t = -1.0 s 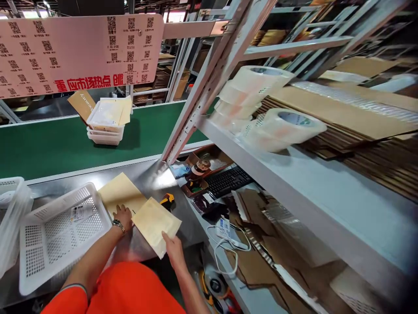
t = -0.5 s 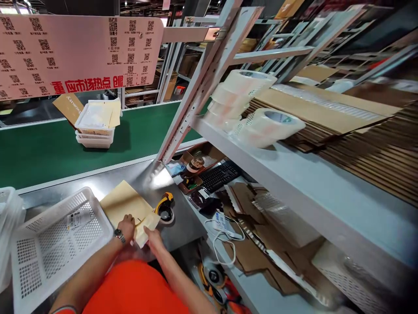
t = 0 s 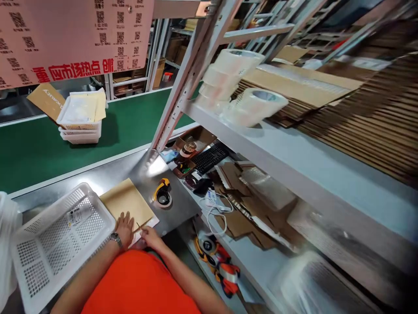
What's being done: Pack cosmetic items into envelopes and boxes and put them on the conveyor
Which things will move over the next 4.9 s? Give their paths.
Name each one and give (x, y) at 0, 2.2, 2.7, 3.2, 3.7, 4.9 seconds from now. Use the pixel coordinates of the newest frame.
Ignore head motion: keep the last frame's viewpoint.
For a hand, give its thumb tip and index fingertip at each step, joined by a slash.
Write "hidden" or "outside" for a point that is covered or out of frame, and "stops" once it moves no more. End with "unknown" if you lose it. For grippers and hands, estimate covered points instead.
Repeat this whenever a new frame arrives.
large yellow padded envelope: (127, 208) (127, 208) (128, 210) (127, 211) (129, 196) (128, 197)
white shipping label: (76, 216) (76, 216) (76, 216) (76, 216) (89, 215) (145, 222)
left hand: (133, 232)/(133, 219) (132, 230)/(131, 223) (141, 249)/(136, 230) (115, 231)/(118, 224) (90, 224)/(87, 215) (151, 228)/(149, 228)
right hand: (141, 230)/(143, 236) (238, 258)/(230, 243) (148, 237)/(143, 224) (143, 237)/(140, 225) (135, 221)/(134, 213) (160, 236)/(154, 235)

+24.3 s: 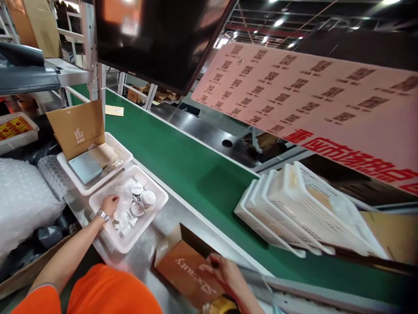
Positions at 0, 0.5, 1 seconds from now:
brown cardboard box: (189, 266) (212, 284) (212, 284)
clear bubble wrap piece: (121, 199) (123, 203) (124, 208)
right hand: (200, 264)/(210, 269) (177, 252)/(172, 248) (138, 214)/(144, 222)

